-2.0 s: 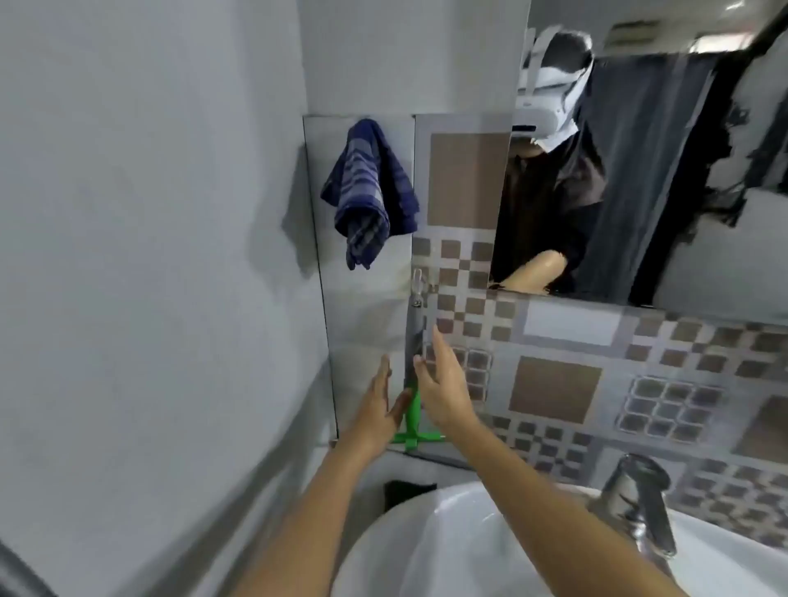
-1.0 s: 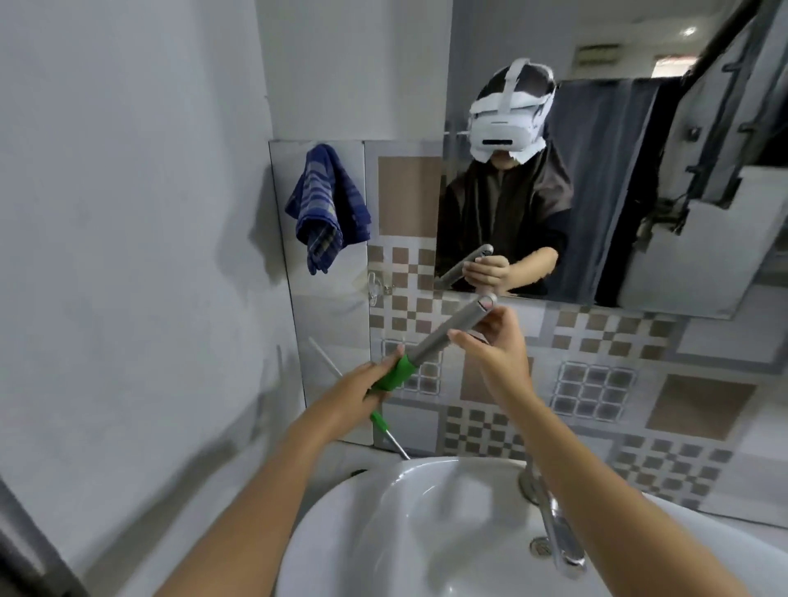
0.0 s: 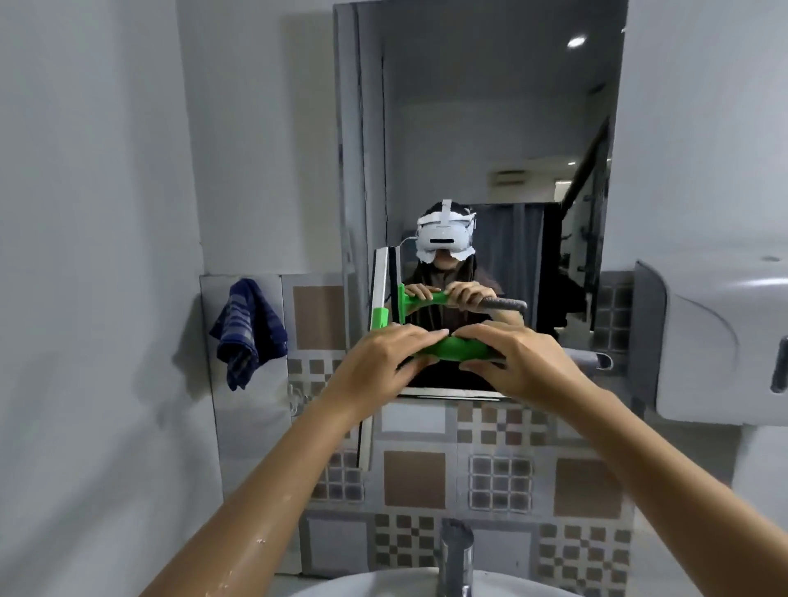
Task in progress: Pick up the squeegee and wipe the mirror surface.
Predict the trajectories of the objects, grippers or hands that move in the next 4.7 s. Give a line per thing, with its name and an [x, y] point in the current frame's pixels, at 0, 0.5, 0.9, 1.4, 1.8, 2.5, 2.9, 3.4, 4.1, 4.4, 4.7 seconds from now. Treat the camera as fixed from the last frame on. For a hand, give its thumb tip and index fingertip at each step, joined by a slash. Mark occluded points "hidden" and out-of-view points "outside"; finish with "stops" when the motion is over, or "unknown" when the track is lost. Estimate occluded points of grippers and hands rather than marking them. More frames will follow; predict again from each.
green and grey squeegee: [451, 348] [438, 143] [399, 89] [421, 84] [484, 84] [562, 106] [550, 142] [446, 175] [419, 207] [465, 199] [560, 221]
left hand: [426, 358]/[443, 324] [368, 226]/[353, 211] [394, 259]/[360, 220] [394, 261]/[359, 221] [393, 260]/[358, 219] [318, 261]/[328, 237] [394, 269]/[364, 238] [392, 279]/[360, 236] [393, 323]/[361, 281] stops
right hand: [459, 362]/[451, 329] [458, 147]/[438, 119] [413, 90]/[394, 66] [435, 86]/[416, 59] [501, 95]/[493, 60] [569, 131]/[574, 96] [542, 161]/[560, 130] [438, 189]/[470, 165] [435, 227]/[434, 186] [477, 219]/[471, 176] [575, 257]/[571, 211]

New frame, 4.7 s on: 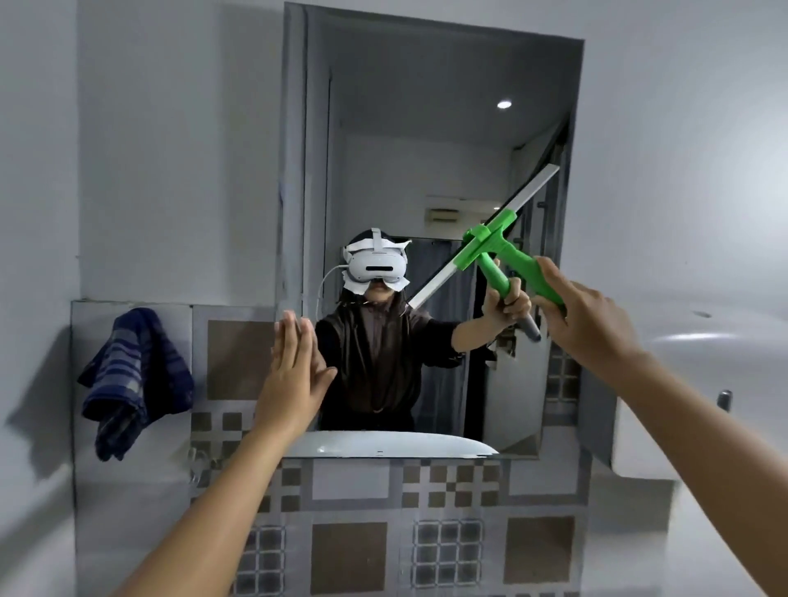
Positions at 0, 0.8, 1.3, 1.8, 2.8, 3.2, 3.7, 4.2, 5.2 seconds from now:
green and grey squeegee: [522, 265] [450, 323] [367, 323] [373, 344] [468, 346] [492, 363] [506, 393] [483, 435] [379, 501]
left hand: [338, 369]/[295, 316] [335, 371]/[299, 318] [333, 398]/[311, 353] [351, 433]/[302, 404] [346, 432]/[300, 395] [346, 430]/[297, 396] [329, 332]/[299, 298] [327, 325]/[304, 278] [313, 360]/[299, 311]
right hand: [536, 303]/[534, 254] [432, 338]/[459, 320] [354, 351]/[389, 321] [393, 384]/[391, 339] [489, 371]/[483, 336] [513, 397]/[508, 359] [517, 430]/[522, 384] [471, 454]/[486, 430] [362, 524]/[393, 487]

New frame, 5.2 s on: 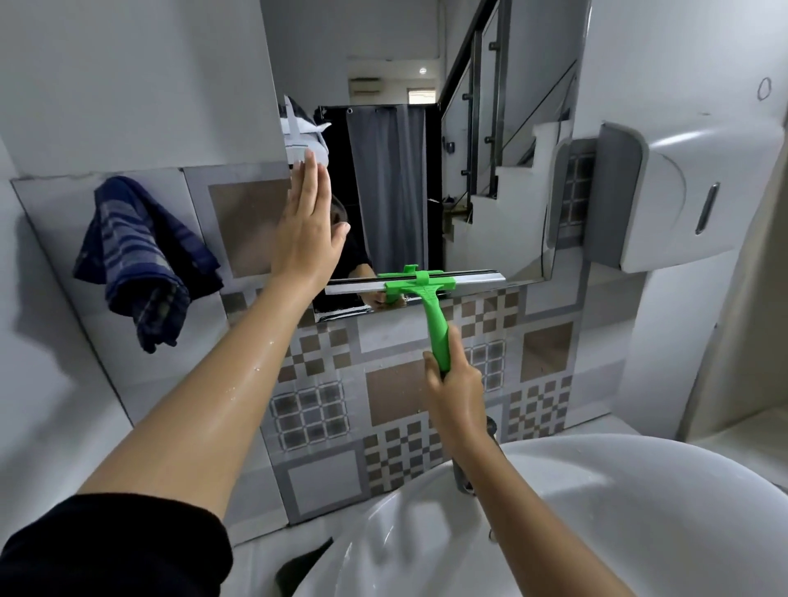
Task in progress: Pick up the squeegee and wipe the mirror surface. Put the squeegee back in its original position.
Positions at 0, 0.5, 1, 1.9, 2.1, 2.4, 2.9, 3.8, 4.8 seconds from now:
green and grey squeegee: [438, 332] [445, 347] [453, 345] [358, 353] [311, 372] [253, 423] [264, 480] [269, 472] [252, 460]
left hand: [343, 216]/[317, 159] [346, 254]/[323, 201] [400, 263]/[392, 225] [326, 389]/[310, 354] [310, 411]/[283, 369] [273, 468]/[237, 423] [280, 527]/[248, 483] [287, 509]/[256, 472] [82, 215]/[80, 183]
right hand: [428, 353]/[447, 319] [439, 369]/[449, 335] [450, 372]/[459, 326] [352, 329]/[394, 275] [284, 345]/[332, 280] [233, 426]/[255, 343] [252, 484]/[259, 419] [261, 477]/[265, 426] [121, 239]/[142, 223]

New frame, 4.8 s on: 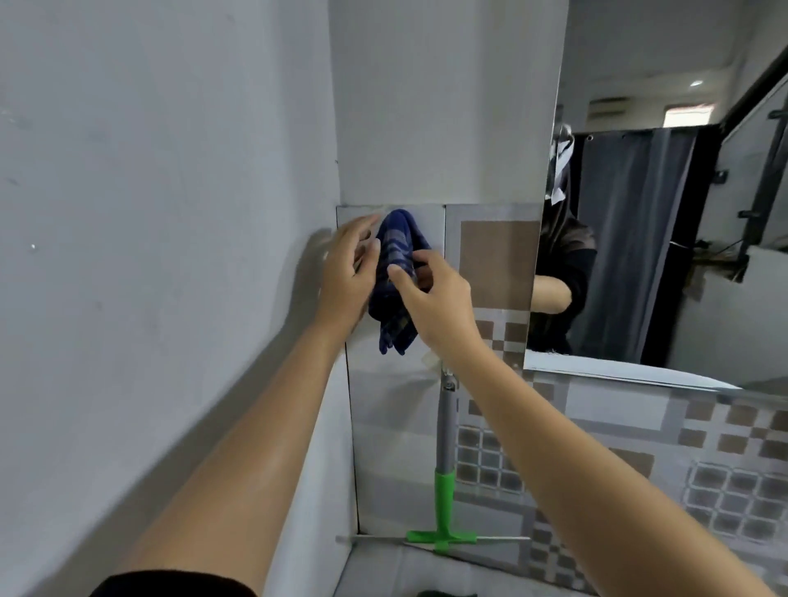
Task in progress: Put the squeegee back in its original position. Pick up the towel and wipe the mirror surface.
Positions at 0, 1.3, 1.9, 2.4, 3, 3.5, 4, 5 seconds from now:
blue plaid towel: [398, 278] outside outside outside outside outside outside outside
left hand: [375, 240]/[379, 215] outside outside outside [652, 86]/[629, 25] [642, 164]/[620, 97] [638, 198]/[607, 140] [615, 300]/[585, 244]
right hand: [395, 263]/[409, 249] outside outside outside outside outside [779, 73]/outside outside

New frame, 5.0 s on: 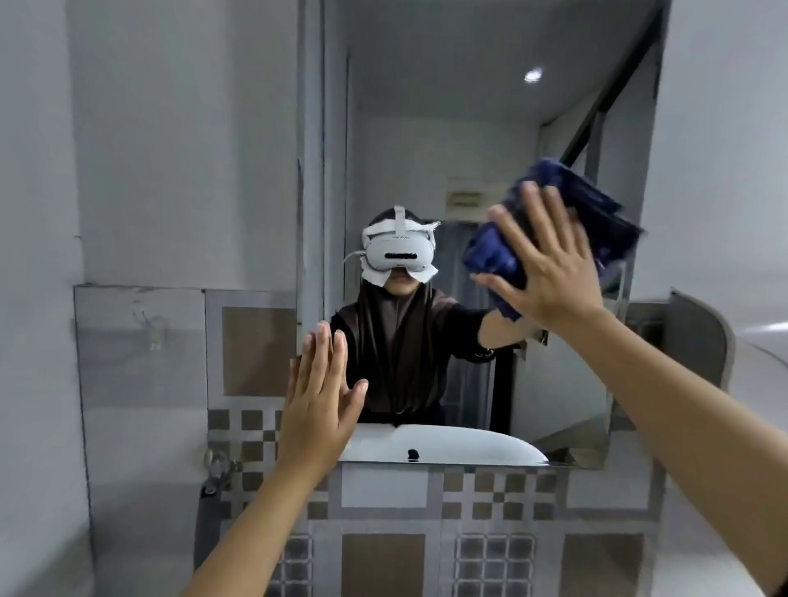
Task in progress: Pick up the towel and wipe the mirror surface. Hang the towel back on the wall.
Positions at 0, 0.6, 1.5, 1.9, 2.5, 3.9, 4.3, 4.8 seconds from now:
blue plaid towel: [552, 236] [384, 307] [440, 441] [351, 418] [346, 419] [206, 559] [150, 424] [145, 358]
left hand: [365, 384]/[336, 332] [342, 194]/[327, 138] [339, 326]/[336, 276] [280, 380]/[286, 379] [292, 387]/[296, 384] [142, 505]/[160, 474] [100, 356]/[113, 341] [105, 305]/[121, 292]
right hand: [478, 274]/[496, 208] [305, 322]/[342, 268] [401, 395]/[461, 394] [291, 391]/[354, 366] [281, 411]/[338, 371] [211, 468]/[207, 459] [176, 360]/[183, 356] [179, 304]/[178, 310]

